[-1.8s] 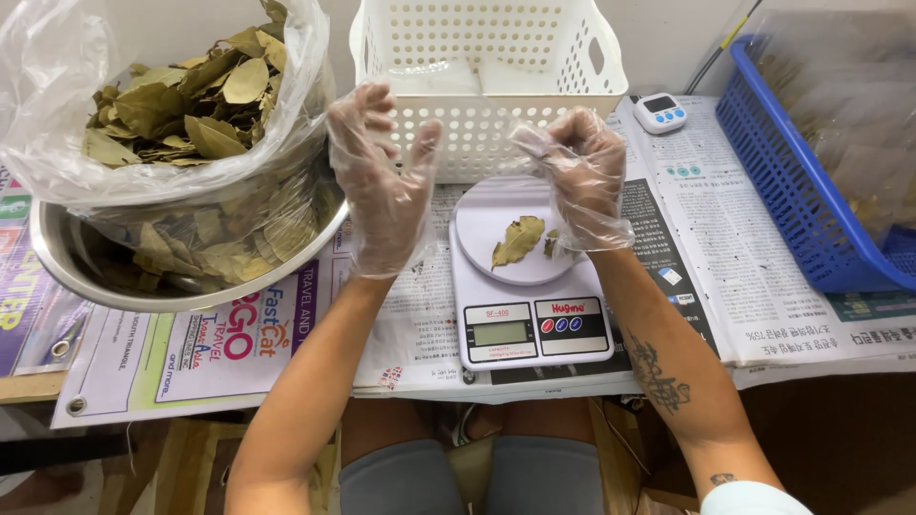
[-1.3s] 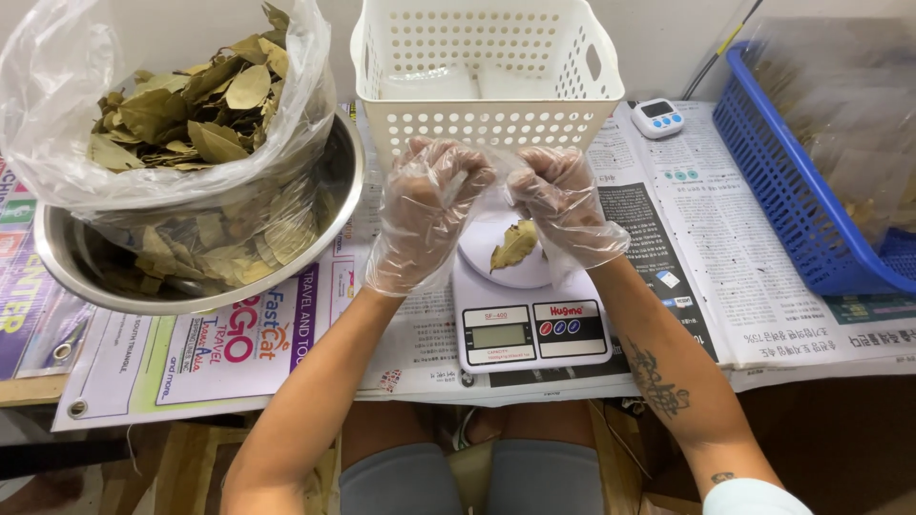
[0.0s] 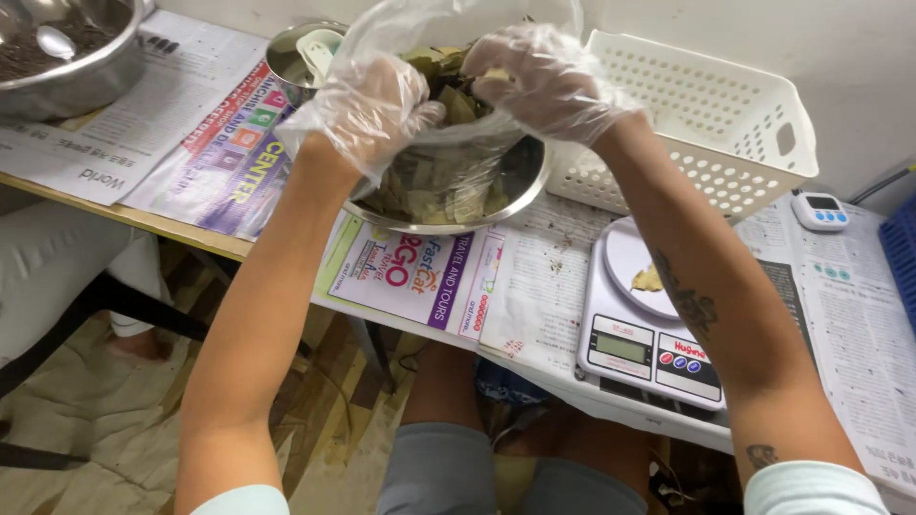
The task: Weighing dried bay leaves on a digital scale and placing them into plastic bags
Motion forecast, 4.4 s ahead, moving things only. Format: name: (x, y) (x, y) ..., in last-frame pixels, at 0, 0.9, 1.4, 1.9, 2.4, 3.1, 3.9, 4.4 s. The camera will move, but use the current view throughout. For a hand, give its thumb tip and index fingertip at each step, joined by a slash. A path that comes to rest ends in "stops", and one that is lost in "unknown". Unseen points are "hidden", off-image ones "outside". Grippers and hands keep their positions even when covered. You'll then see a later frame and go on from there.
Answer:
large clear bag of bay leaves: (451, 114) (435, 127) (429, 119) (438, 120) (433, 125) (444, 144) (454, 124) (454, 124)
handful of dried bay leaves: hidden hidden hidden hidden (419, 72) (455, 13) (721, 226) (646, 277)
left hand: (440, 110)/(412, 102) (375, 134)/(383, 127) (370, 157)/(377, 144) (343, 91)/(330, 56) (359, 70)/(363, 43) (469, 74)/outside (714, 278)/(715, 164) (676, 343)/(711, 210)
right hand: (487, 76)/(474, 71) (404, 139)/(425, 127) (429, 108)/(398, 99) (432, 119)/(388, 80) (427, 92)/(409, 49) (457, 21)/outside (746, 239)/(764, 224) (700, 310)/(688, 258)

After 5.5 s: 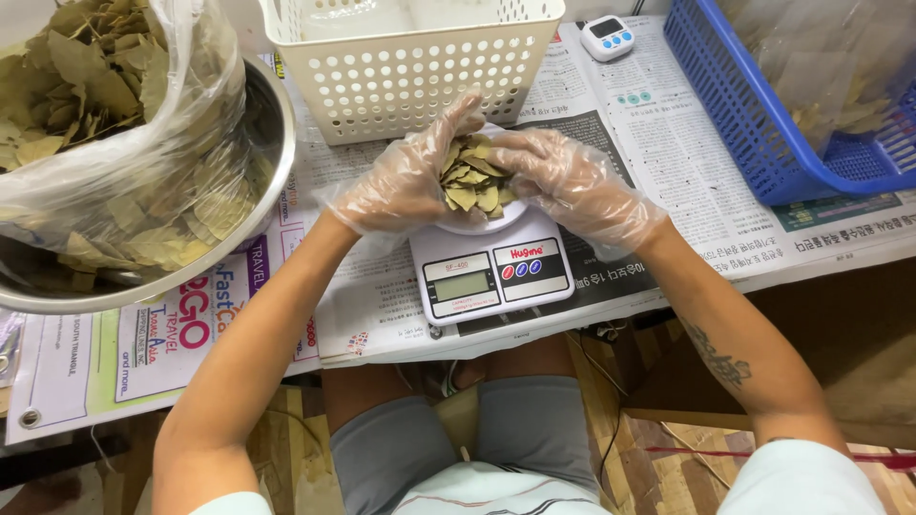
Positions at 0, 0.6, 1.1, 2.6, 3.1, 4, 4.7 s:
small clear plastic bag: hidden hidden hidden hidden outside outside (436, 76)
left hand: (477, 218)/(479, 88) (510, 157)/(486, 85) (469, 103)/(485, 84) (419, 19)/outside (395, 1)/outside outside (406, 71)/(357, 27)
right hand: (505, 182)/(486, 154) (483, 167)/(480, 107) (503, 131)/(473, 111) (481, 30)/outside outside outside (464, 87)/(472, 101)

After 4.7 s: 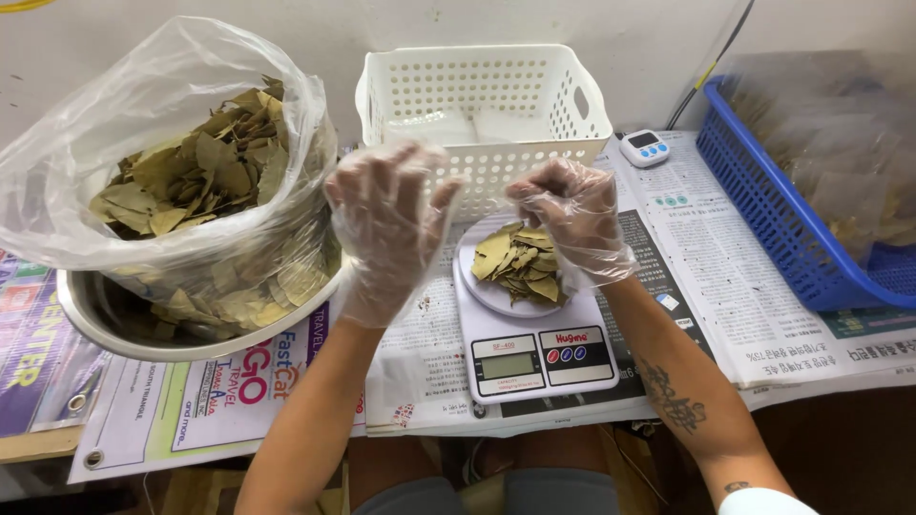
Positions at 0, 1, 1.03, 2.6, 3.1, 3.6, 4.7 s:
small clear plastic bag: (490, 179) (486, 218) (485, 218) (455, 188) (456, 209) (477, 226) (460, 212)
left hand: (466, 174)/(433, 143) (474, 193)/(463, 210) (473, 193)/(461, 213) (394, 179)/(456, 148) (426, 183)/(480, 160) (465, 200)/(521, 204) (473, 203)/(431, 147)
right hand: (513, 188)/(518, 199) (498, 197)/(515, 212) (502, 194)/(517, 209) (466, 195)/(471, 185) (502, 194)/(470, 190) (511, 218)/(473, 209) (537, 230)/(513, 203)

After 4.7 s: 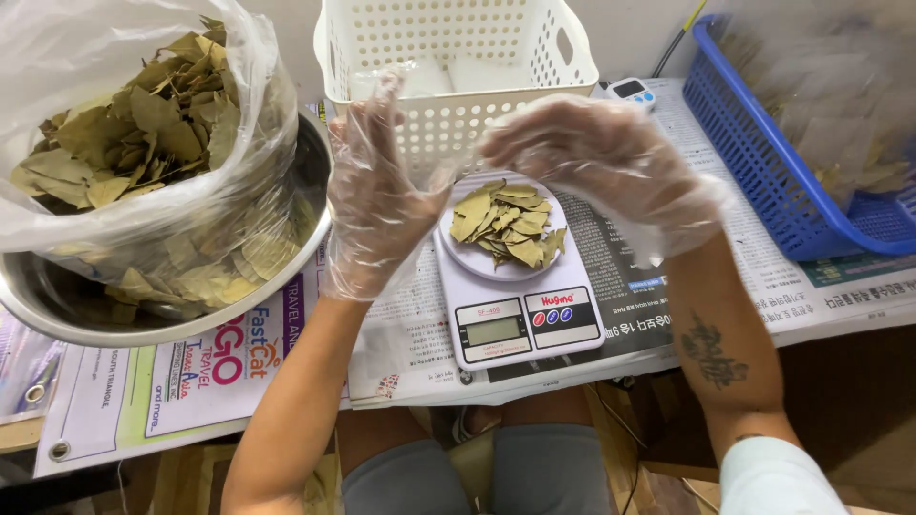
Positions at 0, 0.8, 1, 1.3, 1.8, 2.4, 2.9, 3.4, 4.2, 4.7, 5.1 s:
small clear plastic bag: (437, 154) (467, 172) (465, 167) (464, 171) (463, 167) (464, 166) (461, 166) (467, 158) (481, 162) stops
fanned stack of bay leaves: hidden hidden hidden hidden hidden (545, 165) (569, 161) (532, 175) (520, 174) (584, 130) (601, 127)
left hand: (451, 144)/(397, 73) (479, 198)/(453, 126) (475, 185)/(448, 119) (476, 196)/(449, 136) (480, 197)/(450, 154) (481, 187)/(448, 142) (486, 171)/(453, 143) (488, 168)/(462, 136) (500, 187)/(477, 149) (513, 211)/(476, 104) (490, 197)/(455, 91)
right hand: (527, 171)/(498, 138) (563, 219)/(555, 211) (570, 188)/(559, 171) (547, 197)/(507, 162) (537, 165)/(527, 163) (567, 154)/(553, 154) (595, 156)/(592, 171) (565, 178)/(555, 181) (559, 163)/(525, 155) (622, 130)/(629, 104) (635, 125)/(644, 94)

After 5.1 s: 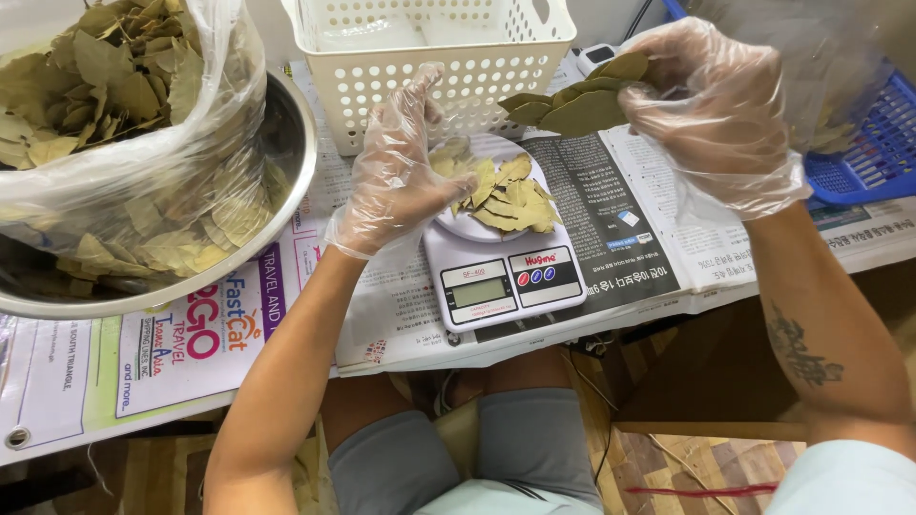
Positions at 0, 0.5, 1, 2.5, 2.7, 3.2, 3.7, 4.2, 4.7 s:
small clear plastic bag: (455, 140) (451, 143) (444, 139) (447, 148) (446, 152) (444, 157) (426, 152) (420, 149) (435, 141)
fanned stack of bay leaves: (577, 100) (540, 88) (547, 87) (512, 122) (485, 131) (471, 141) (467, 104) (471, 114) (444, 134)
left hand: (469, 177)/(432, 67) (467, 188)/(435, 64) (462, 171)/(424, 50) (443, 109)/(444, 118) (439, 107)/(437, 113) (427, 109)/(432, 108) (408, 95)/(401, 81) (392, 92)/(392, 78) (404, 93)/(406, 87)
right hand: (610, 98)/(618, 66) (561, 60)/(554, 43) (583, 66)/(589, 50) (544, 107)/(548, 75) (520, 127)/(524, 94) (502, 122)/(506, 86) (494, 88)/(491, 60) (506, 103)/(526, 68) (450, 90)/(442, 77)

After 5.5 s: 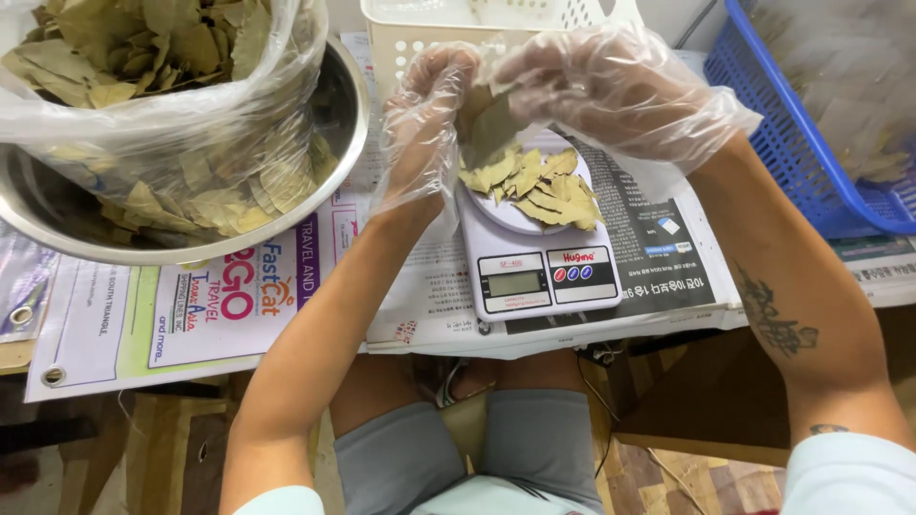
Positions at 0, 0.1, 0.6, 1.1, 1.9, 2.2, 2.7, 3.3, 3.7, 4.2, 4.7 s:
handful of dried bay leaves: (541, 187) (541, 187) (541, 187) (541, 187) (541, 187) (541, 187) (541, 187) (517, 181) (520, 179) (514, 171) (513, 188)
small clear plastic bag: (487, 126) (488, 127) (506, 112) (490, 114) (474, 77) (445, 68) (442, 76) (455, 75) (466, 70) stops
fanned stack of bay leaves: (490, 123) (488, 127) (506, 109) (487, 105) (473, 75) (444, 67) (442, 75) (455, 72) (466, 67) stops
left hand: (471, 71)/(473, 70) (478, 77)/(482, 75) (533, 161)/(537, 91) (528, 126)/(513, 50) (450, 68)/(439, 44) (396, 72)/(346, 60) (399, 73)/(364, 71) (415, 48)/(392, 54) (435, 38)/(423, 38) stops
right hand: (521, 109)/(502, 88) (551, 80)/(546, 77) (531, 91)/(510, 74) (522, 90)/(528, 68) unknown

